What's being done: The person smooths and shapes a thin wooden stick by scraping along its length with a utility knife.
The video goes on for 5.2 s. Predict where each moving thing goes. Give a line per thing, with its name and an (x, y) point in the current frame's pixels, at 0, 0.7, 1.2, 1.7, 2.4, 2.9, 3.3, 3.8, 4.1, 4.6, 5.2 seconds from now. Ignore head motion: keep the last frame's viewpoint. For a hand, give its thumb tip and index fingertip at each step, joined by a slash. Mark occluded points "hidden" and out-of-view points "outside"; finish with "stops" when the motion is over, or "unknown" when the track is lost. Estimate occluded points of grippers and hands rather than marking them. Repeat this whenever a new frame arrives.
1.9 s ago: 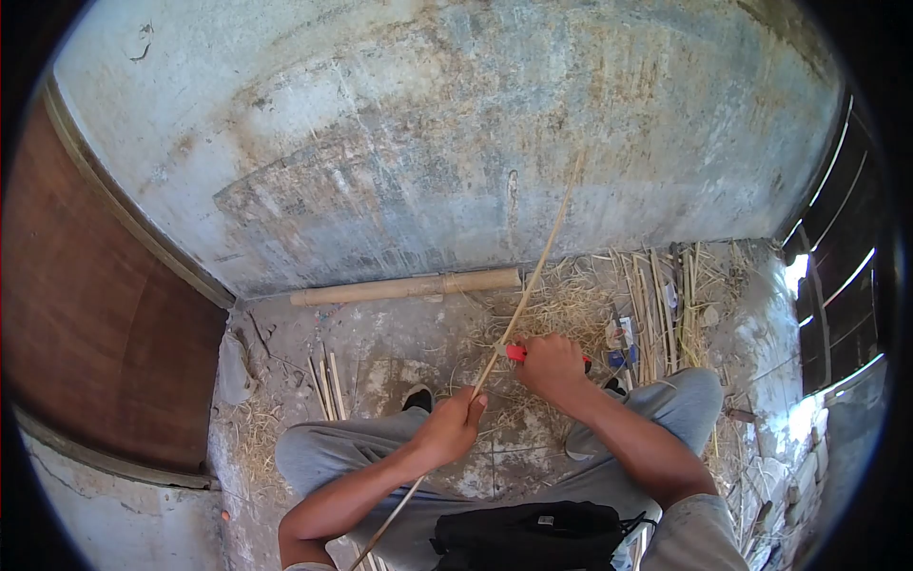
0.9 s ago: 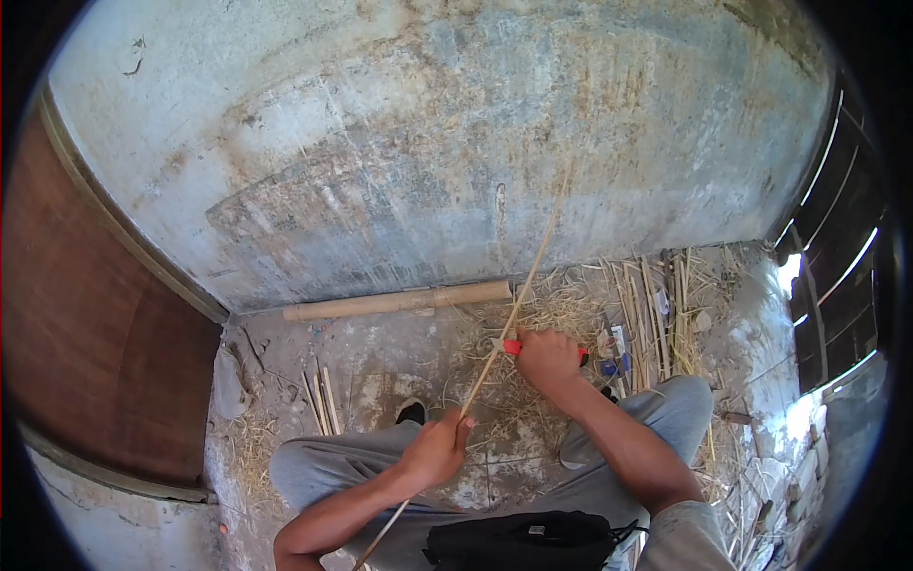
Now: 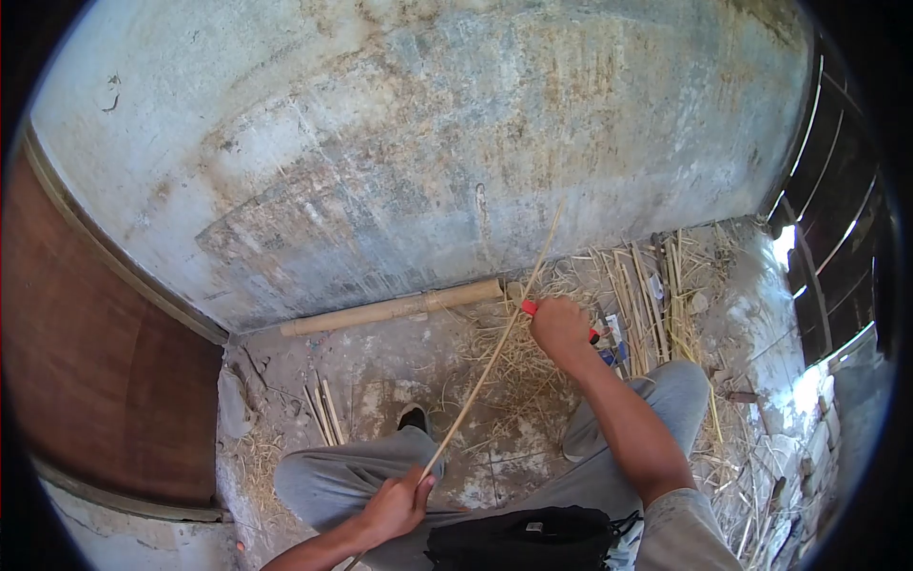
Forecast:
thin wooden stick: (469, 403) (457, 417) (454, 425) (442, 445) (450, 448) (432, 424) (417, 403) (479, 347) (480, 344) (472, 371) (475, 368)
red utility knife: (552, 320) (549, 317) (558, 312) (550, 319) (545, 324) (533, 326) (520, 327) (534, 326) (521, 340) stops
left hand: (432, 482)/(425, 481) (392, 535)/(387, 525) (375, 549)/(369, 551) outside/(358, 570) outside unknown

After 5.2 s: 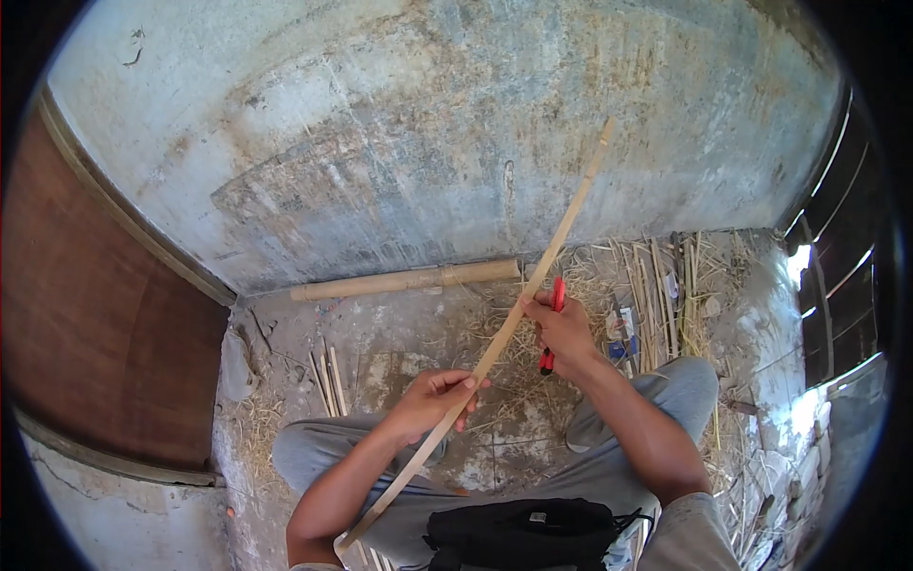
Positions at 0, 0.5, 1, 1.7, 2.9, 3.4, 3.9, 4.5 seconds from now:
thin wooden stick: (498, 344) (505, 336) (513, 336) (520, 339) (539, 336) (529, 331) (514, 342) (520, 344)
red utility knife: (553, 320) (560, 314) (576, 304) (582, 304) (585, 300) (579, 284) (546, 321) (529, 398)
left hand: (472, 379)/(487, 385) (457, 398)/(466, 399) (351, 484)/(348, 466) (341, 521)/(340, 500) (480, 356)/(497, 375) (483, 389)/(501, 417) (471, 395)/(488, 410) (474, 401)/(487, 421)
right hand: (526, 299)/(525, 305) (533, 291)/(531, 295) (551, 278)/(547, 283) (556, 281)/(550, 283) (581, 263)/(568, 265) (575, 280)/(571, 284) (542, 325)/(548, 317) (522, 404)/(529, 389)

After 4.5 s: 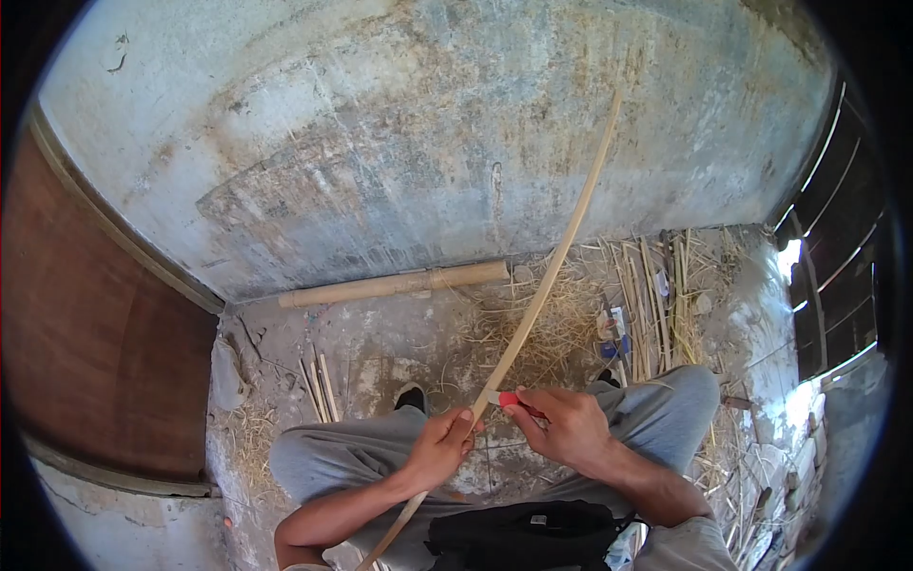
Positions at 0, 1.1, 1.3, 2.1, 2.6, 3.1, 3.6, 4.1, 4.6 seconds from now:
thin wooden stick: (512, 351) (543, 376) (560, 370) (521, 361) (530, 361) (511, 355) (519, 342) (472, 350) (470, 348)
red utility knife: (524, 407) (624, 322) (633, 322) (580, 348) (606, 334) (598, 323) (568, 305) (537, 328) (495, 372)
left hand: (468, 410)/(481, 429) (480, 438)/(480, 463) (482, 440)/(482, 462) (471, 430)/(473, 442) (472, 432)/(477, 447) (465, 421)/(468, 445) (470, 401)/(483, 417) (450, 383)/(464, 400) (447, 387)/(461, 406)
right hand: (516, 412)/(523, 398) (611, 321)/(618, 319) (620, 313)/(624, 314) (553, 330)/(547, 343) (588, 311)/(585, 319) (572, 317)/(581, 303) (542, 288)/(537, 284) (529, 333)/(541, 301) (490, 379)/(497, 371)

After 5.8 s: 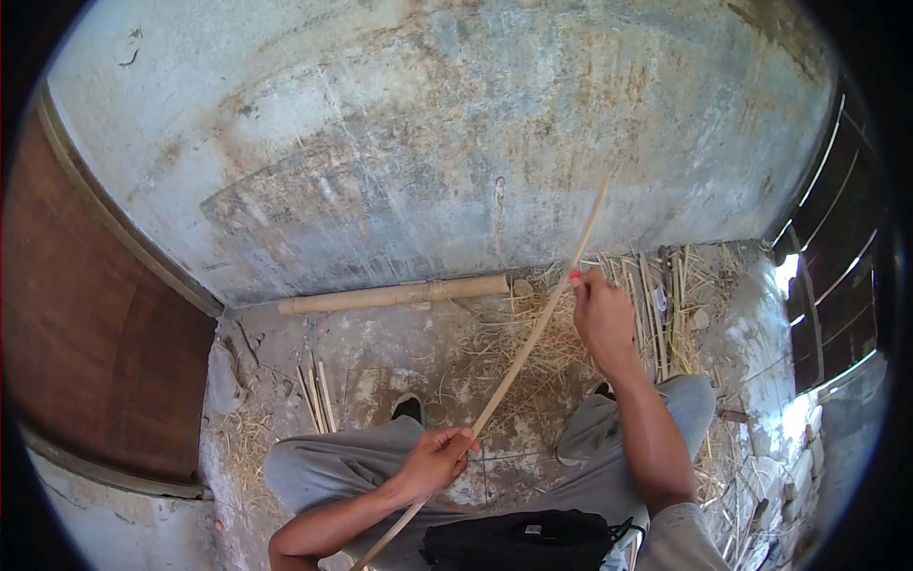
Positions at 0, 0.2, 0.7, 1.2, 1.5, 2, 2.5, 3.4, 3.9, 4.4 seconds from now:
thin wooden stick: (512, 374) (510, 367) (478, 362) (471, 361) (476, 360) (487, 375) (490, 370) (473, 356) (467, 360) (462, 362)
red utility knife: (582, 285) (592, 272) (514, 361) (498, 380) (496, 388) (531, 329) (537, 321) (496, 380) (485, 400) (480, 409)
left hand: (466, 428)/(476, 449) (466, 422)/(477, 442) (462, 416)/(477, 416) (449, 404)/(472, 416) (459, 412)/(472, 422) (467, 427)/(474, 449) (458, 415)/(473, 436) (447, 409)/(457, 425) (444, 408)/(466, 415) (443, 407)/(458, 424)
right hand: (575, 283)/(584, 286) (586, 273)/(592, 277) (504, 364)/(509, 356) (492, 384)/(499, 373) (487, 393)/(496, 383) (524, 330)/(534, 330) (534, 322)/(540, 321) (488, 385)/(496, 376) (475, 405)/(484, 397) (469, 414)/(482, 408)

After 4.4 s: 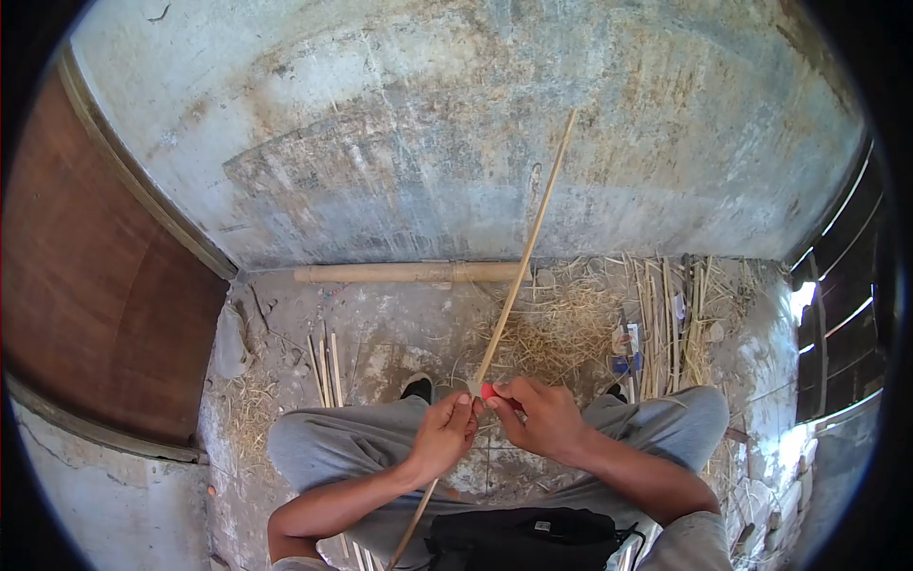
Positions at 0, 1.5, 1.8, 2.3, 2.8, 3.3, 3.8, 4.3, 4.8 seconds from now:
thin wooden stick: (491, 348) (497, 375) (489, 387) (462, 362) (512, 328) (504, 339) (508, 357) (514, 367) (494, 383)
red utility knife: (506, 400) (593, 300) (610, 284) (537, 364) (528, 383) (520, 384) (547, 347) (591, 303) (592, 303)
left hand: (467, 393)/(480, 412) (399, 496)/(409, 505) (371, 513)/(384, 524) (411, 455)/(428, 468) (477, 390)/(488, 407) (467, 403)/(480, 421) (470, 416)/(482, 434) (453, 449)/(461, 464) (400, 502)/(408, 510)
right hand: (495, 404)/(508, 398) (585, 293)/(595, 297) (606, 282)/(614, 287) (529, 365)/(534, 360) (517, 388)/(530, 383) (507, 388)/(521, 383) (537, 348)/(549, 346) (581, 299)/(592, 303) (585, 297)/(595, 302)

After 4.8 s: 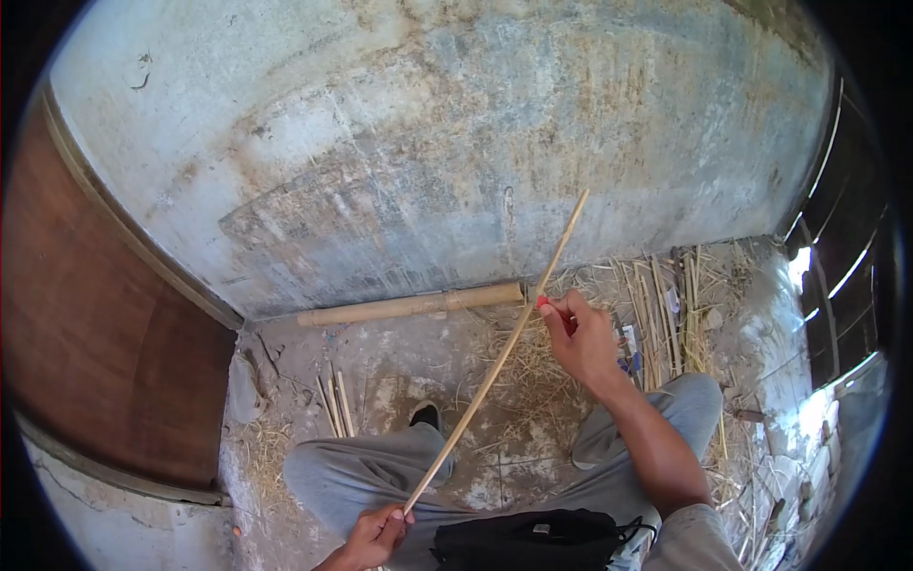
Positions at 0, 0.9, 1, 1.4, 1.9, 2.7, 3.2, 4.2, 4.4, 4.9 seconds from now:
thin wooden stick: (478, 398) (475, 415) (476, 415) (480, 395) (477, 366) (478, 361) (476, 362) (476, 366) stops
red utility knife: (556, 313) (575, 289) (579, 287) (544, 324) (504, 402) (495, 410) (495, 408) (500, 393) (502, 387) (512, 365)
left hand: (400, 512)/(411, 522) (381, 531)/(399, 540) (383, 529)/(401, 539) (411, 502)/(431, 509) (444, 440)/(464, 450) (451, 424)/(466, 440) (449, 426)/(466, 443) (451, 433)/(465, 448) (450, 436)/(463, 451) (447, 447)/(458, 460)
right hand: (548, 309)/(560, 312) (573, 285)/(580, 292) (580, 281)/(580, 293) (538, 320)/(535, 323) (493, 404)/(503, 395) (481, 414)/(495, 409) (478, 414)/(492, 408) (486, 399)/(497, 393) (488, 390)/(499, 385) (507, 355)/(517, 351)

